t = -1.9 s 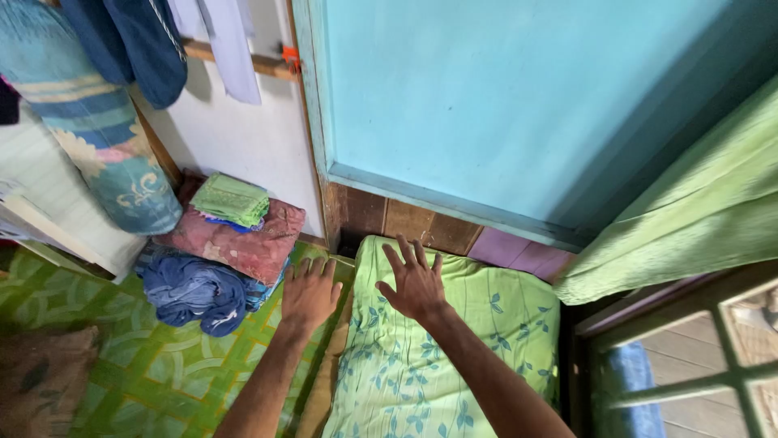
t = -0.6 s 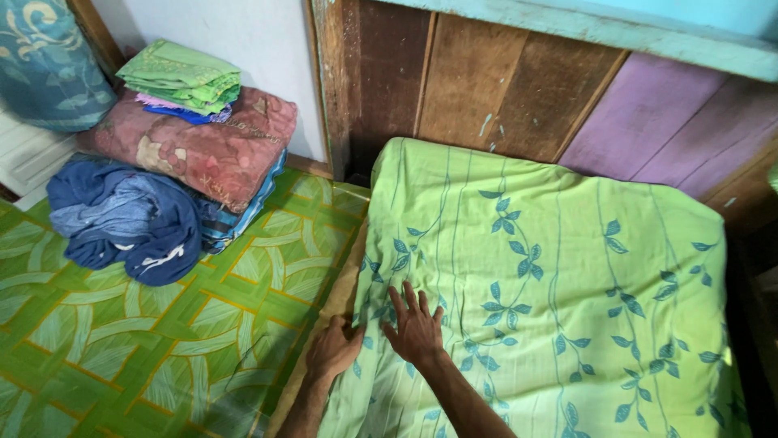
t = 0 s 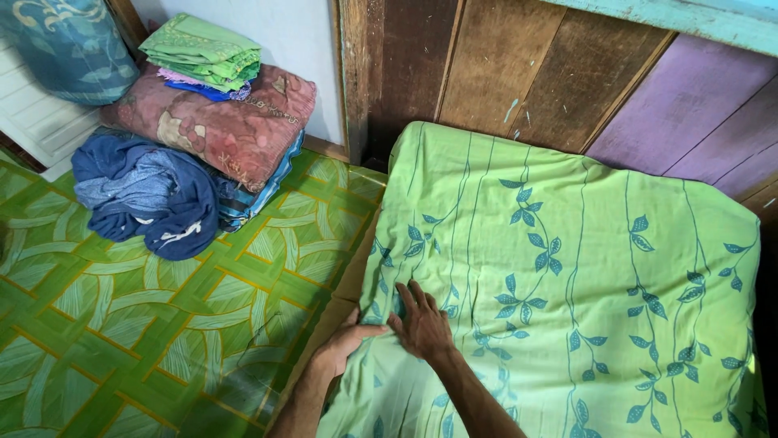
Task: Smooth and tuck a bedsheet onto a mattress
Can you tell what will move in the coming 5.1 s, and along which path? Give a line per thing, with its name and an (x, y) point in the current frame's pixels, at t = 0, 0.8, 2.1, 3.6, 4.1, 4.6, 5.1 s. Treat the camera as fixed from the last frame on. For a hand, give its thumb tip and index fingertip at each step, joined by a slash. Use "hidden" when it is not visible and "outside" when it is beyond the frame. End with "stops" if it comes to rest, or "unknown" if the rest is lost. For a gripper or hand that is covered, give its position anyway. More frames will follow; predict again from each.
green leaf-patterned bedsheet: (547, 304) (523, 296) (509, 286) (510, 305) (516, 313) (522, 324) (538, 324)
left hand: (384, 330)/(380, 310) (297, 281)/(297, 291) (372, 331)/(373, 322) (350, 339)/(353, 336) (351, 355)/(349, 345) (377, 352)/(383, 342) (377, 363)/(384, 361)
right hand: (387, 315)/(400, 284) (396, 320)/(397, 285) (402, 311)/(402, 291) (399, 319)/(396, 316) (404, 325)/(396, 316) (427, 323)/(425, 316) (427, 337)/(426, 335)

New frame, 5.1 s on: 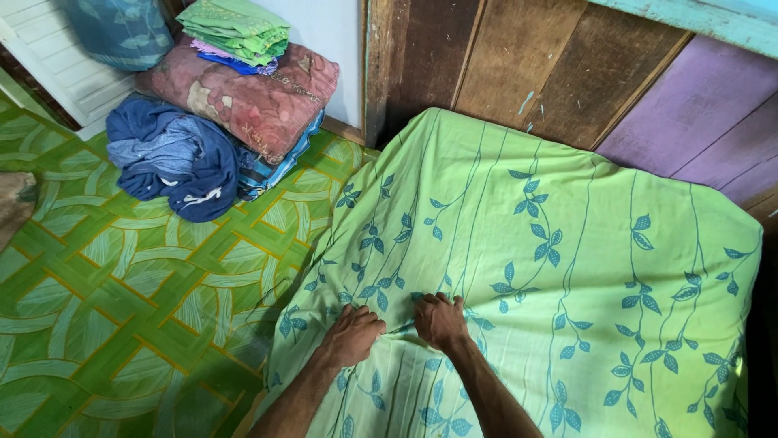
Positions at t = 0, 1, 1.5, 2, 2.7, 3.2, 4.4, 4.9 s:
green leaf-patterned bedsheet: (523, 298) outside outside outside outside outside (435, 376) (446, 355)
left hand: (369, 337)/(377, 336) (274, 341)/(289, 325) (191, 303)/(207, 281) (191, 317)/(202, 295) (218, 437)/(207, 419) (256, 437)/(259, 416) (221, 436)/(208, 418) outside/(217, 425)
right hand: (421, 318)/(421, 316) (376, 291)/(372, 276) (319, 249)/(312, 231) (324, 249)/(314, 225) (290, 376)/(287, 357) (268, 417)/(262, 377) (312, 407)/(316, 391) (283, 406)/(289, 393)

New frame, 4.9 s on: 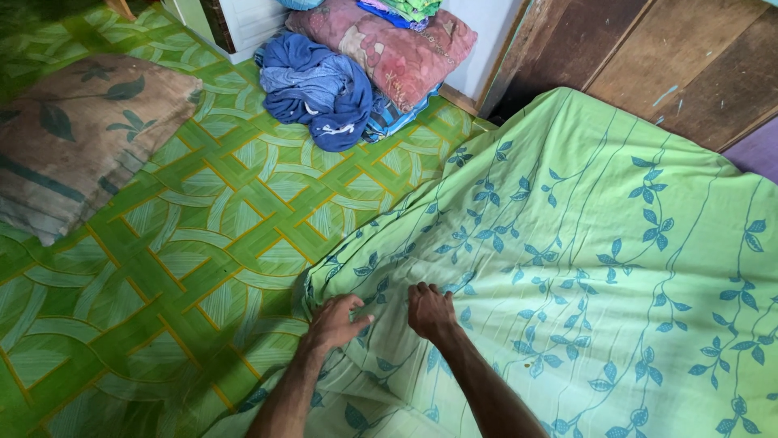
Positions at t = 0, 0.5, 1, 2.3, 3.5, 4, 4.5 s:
green leaf-patterned bedsheet: (559, 292) (548, 322) (548, 322) (548, 322) (551, 351) (558, 353) (558, 342)
left hand: (369, 317)/(357, 304) (370, 341)/(361, 323) (412, 299)/(406, 291) outside outside outside outside
right hand: (413, 301)/(414, 295) (410, 301)/(407, 288) (471, 308)/(470, 284) outside outside outside outside

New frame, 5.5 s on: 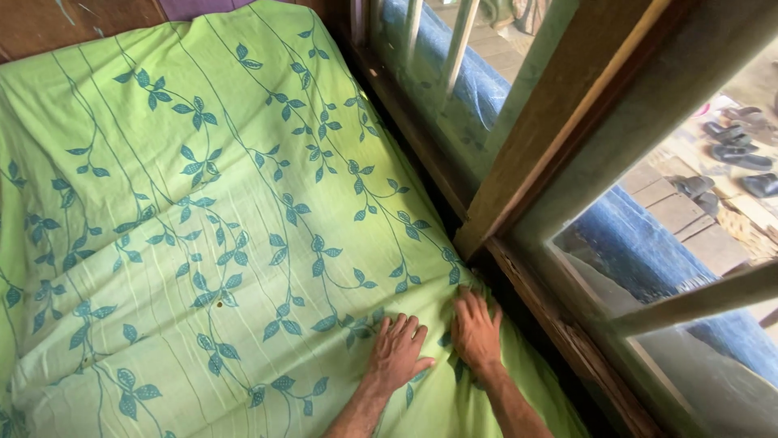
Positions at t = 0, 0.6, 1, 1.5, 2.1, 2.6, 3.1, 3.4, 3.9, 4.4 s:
green leaf-patterned bedsheet: (231, 243) (240, 261) (249, 260) (248, 259) (228, 277) (228, 277) (216, 265) (200, 260) (174, 250) (170, 230)
left hand: (432, 363)/(420, 331) (462, 381)/(456, 362) (476, 378)/(478, 375) (496, 380)/(498, 373) (329, 340)/(328, 337) outside outside outside outside outside
right hand: (455, 317)/(456, 302) (483, 343)/(488, 327) (508, 343)/(510, 342) (515, 343)/(517, 345) (394, 323)/(397, 319) (198, 393)/(205, 374) outside outside outside outside

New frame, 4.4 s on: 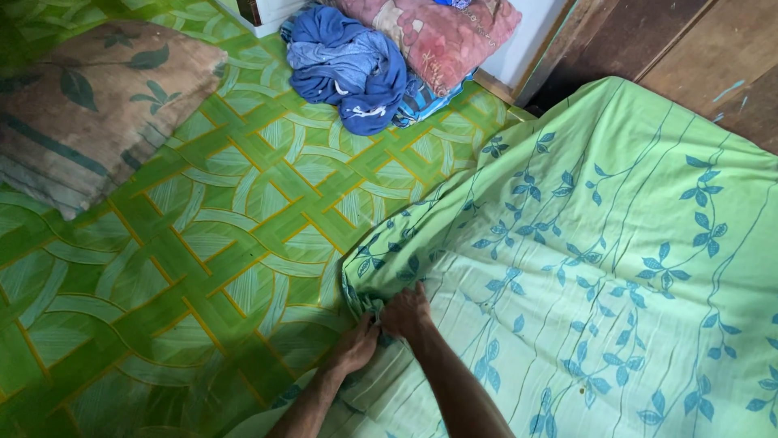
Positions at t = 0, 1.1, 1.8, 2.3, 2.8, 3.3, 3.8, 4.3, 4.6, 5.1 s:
green leaf-patterned bedsheet: (577, 286) (615, 291) (615, 284) (644, 280) (644, 280) (644, 280) (655, 281) (654, 288) (650, 285) (654, 279)
left hand: (376, 324)/(374, 322) (365, 364)/(362, 363) (366, 342)/(358, 335) (432, 274)/(424, 272) (577, 178)/(564, 177) (573, 117)/(566, 119) (515, 168)/(504, 176) (514, 163)/(511, 173) (512, 171)/(509, 176) (515, 159)/(512, 160)
right hand: (388, 324)/(393, 321) (393, 306)/(396, 307) (389, 309)/(399, 305) (505, 254)/(497, 244) (660, 171)/(641, 158) (608, 135)/(599, 114) (539, 144)/(536, 127) (519, 151)/(528, 148) (523, 149)/(531, 140) (516, 123)/(525, 128)

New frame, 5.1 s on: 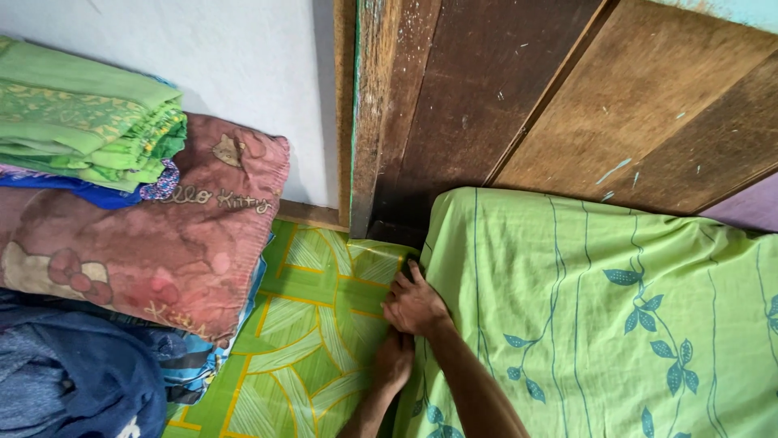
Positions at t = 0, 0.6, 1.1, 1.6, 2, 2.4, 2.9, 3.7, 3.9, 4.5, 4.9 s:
green leaf-patterned bedsheet: (602, 328) (593, 367) stops
left hand: (407, 329)/(404, 319) (485, 311)/(473, 269) (480, 303)/(469, 261) (511, 375)/(517, 321) outside/(655, 396) outside outside unknown
right hand: (384, 308)/(399, 301) (480, 274)/(489, 241) (474, 273)/(479, 241) (562, 355)/(545, 302) outside outside outside unknown

